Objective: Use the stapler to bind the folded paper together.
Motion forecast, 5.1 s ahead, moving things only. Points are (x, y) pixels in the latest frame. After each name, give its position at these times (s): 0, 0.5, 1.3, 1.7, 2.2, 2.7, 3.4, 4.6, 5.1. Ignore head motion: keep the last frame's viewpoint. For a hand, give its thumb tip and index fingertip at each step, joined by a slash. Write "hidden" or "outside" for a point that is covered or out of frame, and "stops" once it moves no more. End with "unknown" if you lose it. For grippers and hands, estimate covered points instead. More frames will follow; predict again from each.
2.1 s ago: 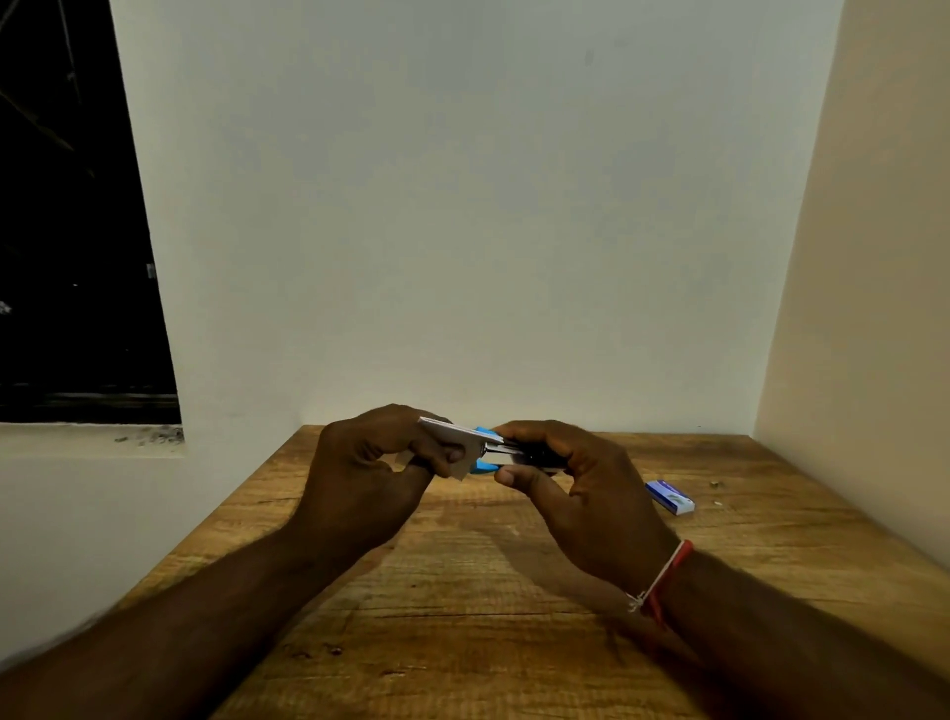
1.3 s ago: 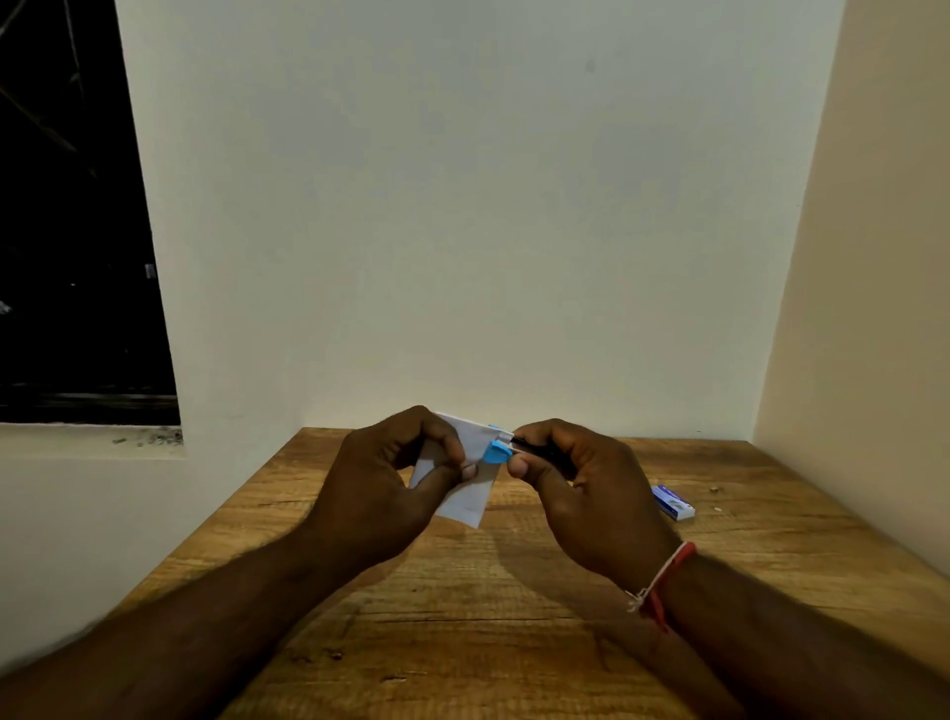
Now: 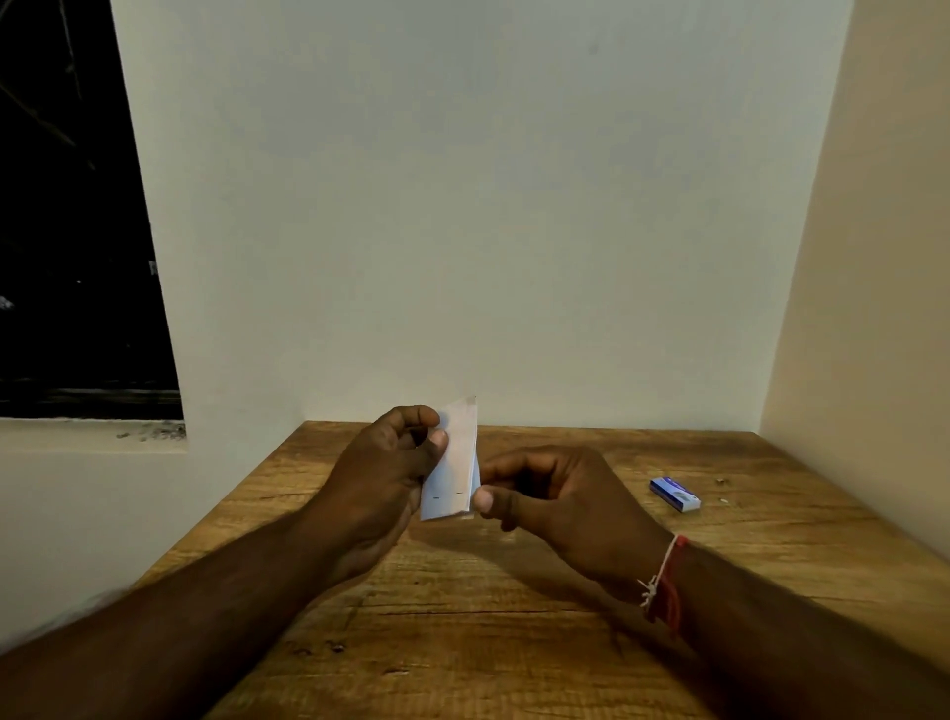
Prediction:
folded white paper: (453, 462) (478, 470) (495, 478) (489, 486) (498, 479) (486, 465) (463, 457) (468, 461) (473, 459)
small blue stapler: hidden hidden hidden hidden (539, 503) (539, 503) (539, 503) (510, 484) (514, 478)
left hand: (441, 431)/(442, 422) (485, 448)/(469, 445) (479, 437)/(489, 444) (470, 432)/(479, 448) (494, 444)/(502, 442) (488, 469)/(489, 440) (471, 474)/(479, 422) (476, 480)/(488, 422) (482, 478)/(496, 419)
right hand: (482, 499)/(475, 479) (503, 457)/(492, 450) (507, 460)/(504, 456) (499, 466)/(493, 460) (508, 437)/(499, 447) (537, 424)/(512, 436) (525, 476)/(543, 456) (509, 475)/(503, 472) (516, 473)/(511, 471)

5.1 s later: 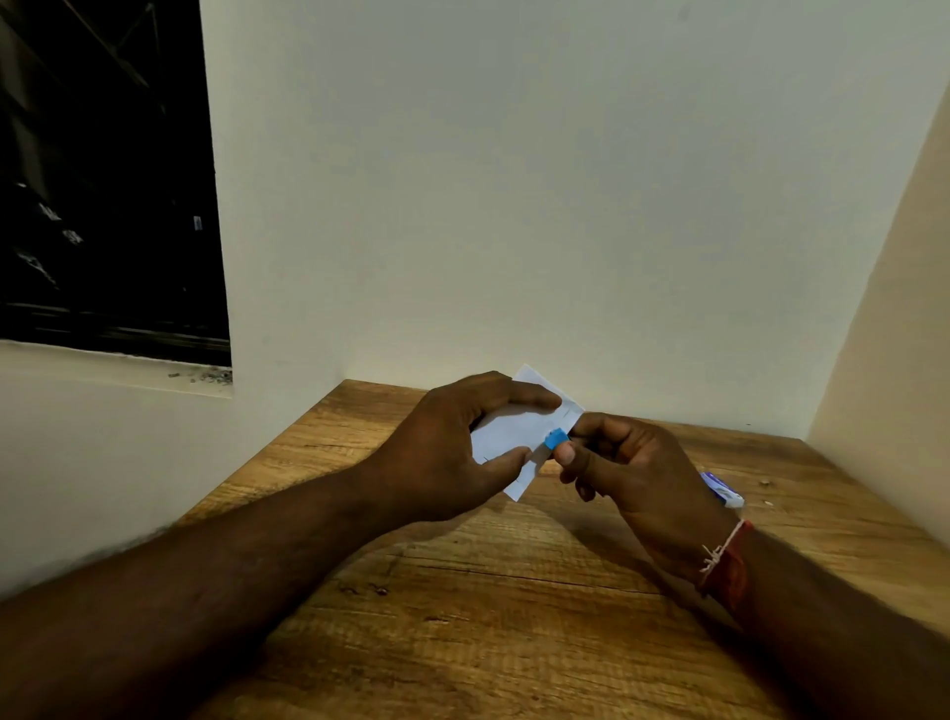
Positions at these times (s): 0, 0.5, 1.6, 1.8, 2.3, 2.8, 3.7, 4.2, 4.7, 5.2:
folded white paper: (521, 430) (527, 431) (503, 410) (504, 421) (513, 440) (528, 438) (541, 439) (546, 452) (533, 430) (536, 433)
small blue stapler: (568, 451) (570, 450) (581, 492) (596, 498) stops
left hand: (528, 450)/(548, 393) (530, 450)/(551, 397) (491, 402)/(497, 387) (487, 401)/(495, 391) (501, 421)/(513, 404) (519, 425)/(521, 409) (530, 416)/(541, 417) (529, 416)/(539, 424) (501, 387)/(523, 403) (509, 398)/(515, 414)
right hand: (564, 449)/(557, 447) (568, 449)/(564, 452) (549, 506)/(553, 476) (553, 439)/(546, 424) (550, 444)/(536, 427) (561, 431)/(550, 437) (547, 426)/(547, 428) (562, 419)/(555, 431) (573, 417)/(571, 431) (574, 421)/(573, 434)

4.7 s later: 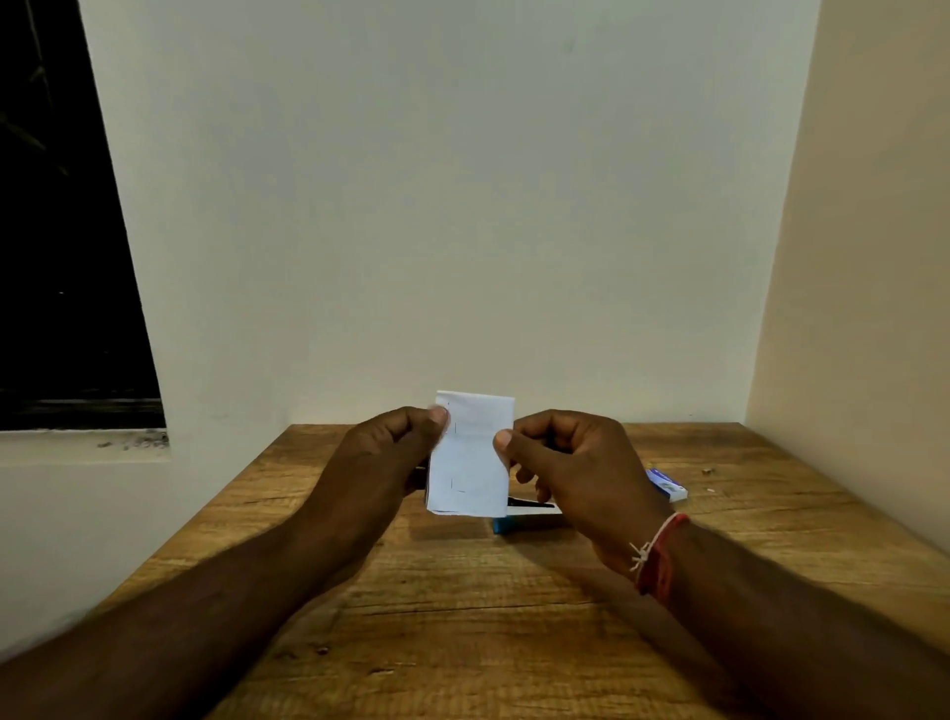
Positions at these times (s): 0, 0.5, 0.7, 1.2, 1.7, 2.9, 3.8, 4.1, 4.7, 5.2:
folded white paper: (471, 454) (474, 456) (473, 457) (466, 472) (508, 476) (454, 444) (467, 461) (466, 460) (467, 457) (462, 451)
small blue stapler: (528, 515) (528, 515) (528, 515) (528, 515) (528, 515) (510, 464) (487, 493) (486, 489) (489, 483) (491, 476)
left hand: (434, 416)/(459, 428) (443, 425)/(453, 440) (441, 425)/(451, 446) (420, 403)/(447, 431) (493, 477)/(510, 452) (456, 473)/(469, 419) (471, 491)/(493, 430) (469, 487)/(490, 428) (469, 488)/(492, 426) (463, 481)/(484, 422)
right hand: (507, 435)/(508, 449) (509, 439)/(510, 452) (506, 439)/(508, 453) (502, 447)/(503, 462) (501, 456)/(484, 456) (505, 451)/(490, 447) (490, 491)/(475, 479) (488, 484)/(477, 477) (491, 477)/(482, 480) (491, 468)/(483, 476)

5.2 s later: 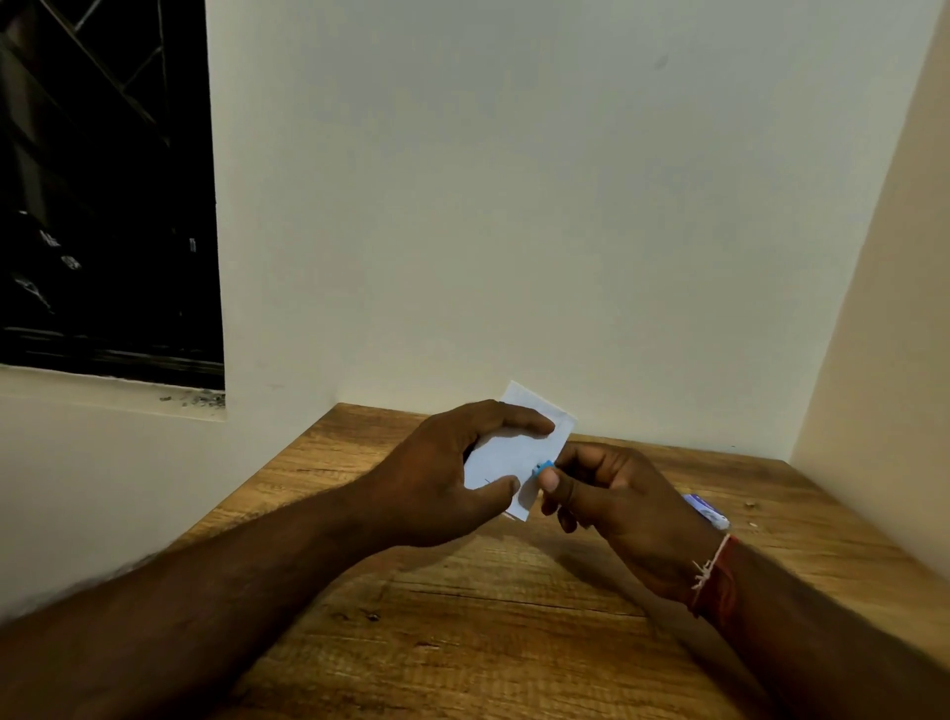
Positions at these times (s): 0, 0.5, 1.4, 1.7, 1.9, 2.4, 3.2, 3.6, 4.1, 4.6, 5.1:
folded white paper: (517, 450) (510, 435) (507, 438) (510, 442) (515, 446) (521, 450) (521, 445) (524, 445) (539, 437) (539, 437) (531, 451)
small blue stapler: (555, 478) (575, 516) (601, 529) stops
left hand: (515, 480)/(543, 424) (502, 458)/(503, 430) (491, 441)/(502, 428) (494, 443)/(506, 432) (515, 447)/(509, 436) (547, 463)/(514, 453) (531, 449)/(531, 465) (528, 448)/(527, 464) (514, 436)/(511, 451) (509, 437)/(511, 455) (496, 411)/(496, 442)
right hand: (547, 471)/(535, 477) (535, 536)/(543, 502) (539, 471)/(528, 451) (538, 475)/(528, 453) (533, 480)/(525, 460) (530, 478)/(528, 464) (546, 454)/(539, 460) (546, 446)/(537, 458) (556, 438)/(543, 440) (553, 445)/(548, 450) (546, 455)/(539, 457)

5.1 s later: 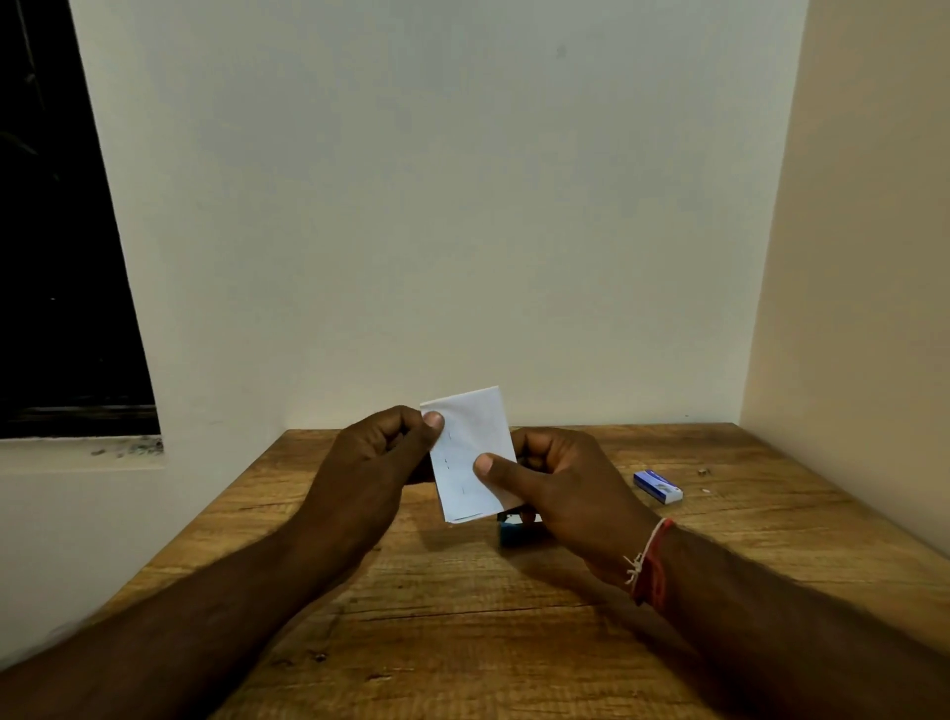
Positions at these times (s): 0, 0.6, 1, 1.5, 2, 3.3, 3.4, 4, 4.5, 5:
folded white paper: (473, 454) (490, 431) (466, 430) (478, 458) (436, 434) (456, 436) (461, 439) stops
small blue stapler: (528, 530) (528, 530) (528, 530) (528, 530) (525, 522) (511, 466) (508, 479) (493, 493) stops
left hand: (433, 419)/(439, 451) (463, 454)/(464, 459) (443, 456)/(444, 445) (458, 462)/(467, 437) (448, 468)/(454, 412) (466, 487)/(474, 417) (472, 491)/(478, 421) (482, 501)/(484, 420) stops
right hand: (488, 457)/(483, 459) (505, 434)/(499, 440) (530, 391)/(518, 424) (514, 444)/(504, 426) (504, 541)/(504, 500) (510, 455)/(491, 448) (501, 468)/(485, 460) (490, 488)/(474, 483) (490, 495)/(480, 491) (482, 491)/(478, 484)

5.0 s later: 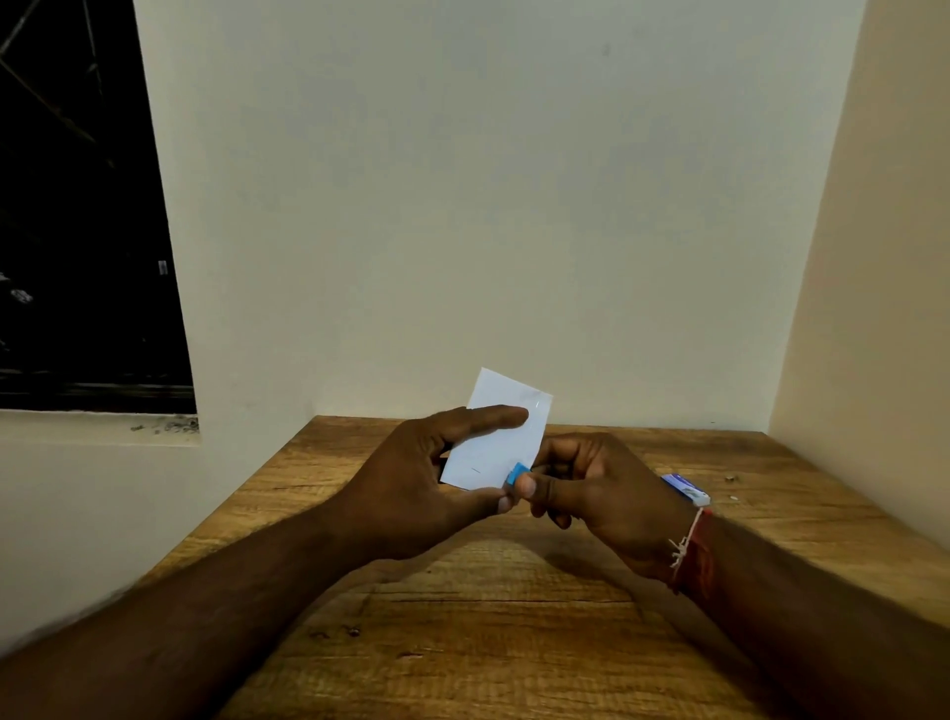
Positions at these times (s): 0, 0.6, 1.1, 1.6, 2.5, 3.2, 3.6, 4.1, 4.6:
folded white paper: (497, 434) (473, 420) (479, 425) (496, 429) (501, 417) (504, 411) (494, 426) (497, 427) (501, 430)
small blue stapler: (531, 481) (558, 481) (551, 520) stops
left hand: (510, 498)/(519, 414) (473, 458)/(490, 399) (482, 468)/(495, 402) (498, 457)/(492, 424) (496, 457)/(500, 424) (471, 422)/(479, 422) (446, 392)/(470, 433) (434, 374)/(472, 407) (444, 384)/(484, 402)
right hand: (513, 483)/(508, 476) (529, 491)/(531, 478) (510, 469)/(507, 459) (517, 447)/(515, 466) (529, 436)/(534, 388) (531, 439)/(537, 385) (520, 452)/(520, 393) (524, 452)/(524, 392) (529, 457)/(522, 393)

